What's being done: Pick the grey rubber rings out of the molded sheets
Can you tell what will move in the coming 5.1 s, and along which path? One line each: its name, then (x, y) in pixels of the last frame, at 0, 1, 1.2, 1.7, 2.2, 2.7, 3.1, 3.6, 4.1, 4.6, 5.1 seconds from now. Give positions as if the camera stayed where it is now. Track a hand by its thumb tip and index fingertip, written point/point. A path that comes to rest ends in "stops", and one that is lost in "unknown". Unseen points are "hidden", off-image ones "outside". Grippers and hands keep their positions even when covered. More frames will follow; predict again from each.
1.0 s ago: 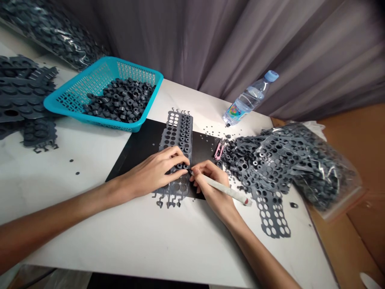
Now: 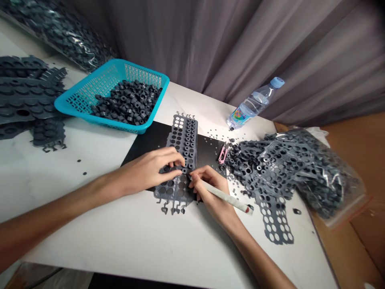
white craft knife: (221, 194) (229, 194) (227, 189) (225, 191) (225, 190) (222, 191) (220, 193) (224, 191) (222, 189) (222, 190) (224, 185)
grey molded rubber sheet: (179, 157) (179, 161) (179, 161) (181, 162) (180, 163) (180, 163) (182, 166) stops
left hand: (182, 168)/(185, 166) (138, 107)/(136, 98) (183, 154)/(187, 150) (196, 164)/(197, 168) (137, 105)/(131, 96) (183, 171)/(190, 171) (184, 148)/(184, 149) (142, 107)/(140, 102) (185, 171)/(190, 164) (187, 167)/(190, 169) (186, 167)/(189, 166)
right hand: (193, 175)/(192, 179) (201, 170)/(200, 175) (201, 170)/(200, 175) (199, 172)/(199, 177) (200, 172)/(199, 177) (195, 174)/(195, 178) (194, 174)/(195, 180) (199, 170)/(197, 175) (196, 169)/(194, 173) (195, 169)/(195, 175) (198, 167)/(197, 172)

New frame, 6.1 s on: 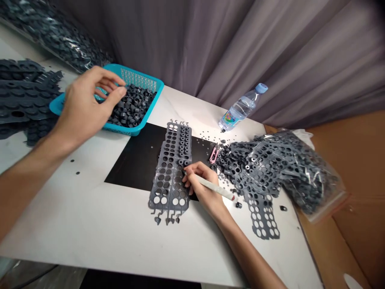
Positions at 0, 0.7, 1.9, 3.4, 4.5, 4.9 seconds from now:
white craft knife: (209, 185) (220, 187) (217, 189) (217, 188) (211, 185) (211, 189)
grey molded rubber sheet: (174, 167) (173, 172) (174, 174) (174, 174) (173, 180) (174, 181)
left hand: (132, 94)/(125, 89) (174, 181)/(181, 165) (137, 97)/(135, 93) (131, 106)/(130, 98) (178, 167)/(184, 167) (170, 132)/(170, 134)
right hand: (187, 168)/(186, 173) (194, 170)/(194, 175) (193, 171)/(192, 175) (192, 168)/(192, 173) (188, 169)/(188, 174) (187, 171)/(188, 177)

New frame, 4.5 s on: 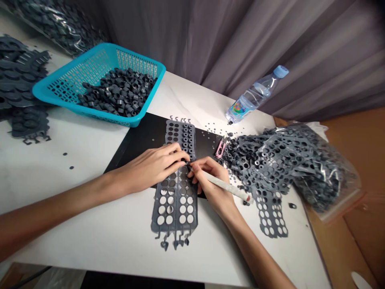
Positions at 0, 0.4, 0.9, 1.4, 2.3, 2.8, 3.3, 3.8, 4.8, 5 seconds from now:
white craft knife: (219, 182) (219, 186) (223, 188) (226, 184) (227, 186) (225, 185) (220, 184) (219, 189) (226, 184) (224, 183)
grey molded rubber sheet: (177, 176) (177, 176) (177, 176) (175, 182) (175, 181) (175, 181) (175, 182) (175, 184) (173, 190) (172, 190)
left hand: (182, 162)/(188, 161) (174, 121)/(173, 124) (145, 105)/(144, 99) (187, 165)/(194, 160) (139, 85)/(137, 81) (157, 122)/(159, 122) (182, 163)/(186, 160) (176, 123)/(177, 128) (175, 181)/(180, 151) (187, 173)/(189, 157)

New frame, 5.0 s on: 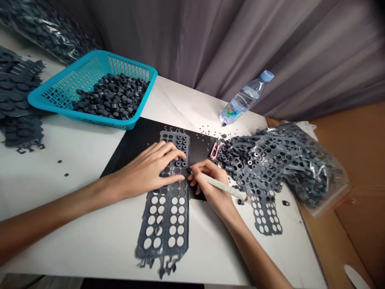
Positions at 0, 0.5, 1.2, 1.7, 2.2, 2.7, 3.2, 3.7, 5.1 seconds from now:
left hand: (182, 175)/(184, 160) (182, 165)/(189, 163) (128, 89)/(127, 88) (173, 161)/(180, 157) (181, 159)/(182, 164) (125, 101)/(123, 96) (178, 176)/(179, 160) (99, 78)/(96, 76) (175, 169)/(180, 161)

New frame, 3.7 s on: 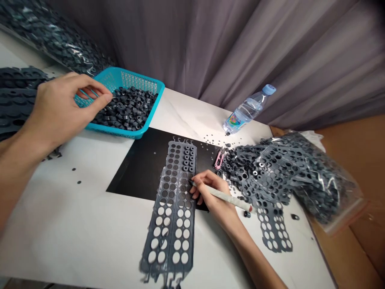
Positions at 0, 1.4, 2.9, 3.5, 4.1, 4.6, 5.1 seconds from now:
grey rubber ring: hidden hidden hidden (187, 173) (190, 175) (184, 168) (177, 160)
left hand: (115, 94)/(112, 92) (181, 179)/(186, 170) (183, 185)/(186, 171) (182, 183)/(188, 170) (185, 175)/(190, 176) (155, 115)/(155, 112) (174, 154)/(179, 153)

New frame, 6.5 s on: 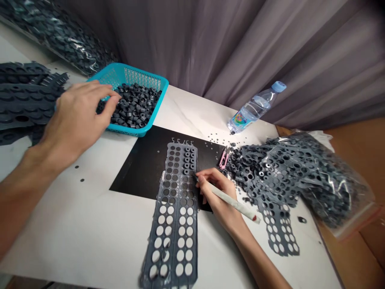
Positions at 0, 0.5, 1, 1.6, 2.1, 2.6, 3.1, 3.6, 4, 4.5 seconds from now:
white craft knife: (227, 198) (223, 194) (222, 196) (230, 194) (228, 194) (228, 194) (228, 194) (245, 199) (229, 193) (227, 193)
grey rubber ring: (186, 172) (186, 172) (189, 175) (177, 154) (185, 170) (188, 170) (183, 161) hidden hidden hidden
left hand: (122, 98)/(127, 96) (183, 182)/(188, 169) (186, 175)/(190, 177) (177, 149)/(180, 151) (186, 164)/(192, 167) (186, 165)/(190, 168) (180, 150)/(185, 152) (182, 161)/(186, 148) (188, 193)/(193, 167) (187, 194)/(193, 169)
right hand: (200, 176)/(198, 178) (195, 175)/(194, 179) (194, 177)/(194, 181) (204, 172)/(202, 176) (203, 171)/(202, 176) (203, 172)/(201, 177) (203, 172)/(201, 176) (217, 168)/(215, 171) (202, 175)/(201, 179) (201, 175)/(200, 179)

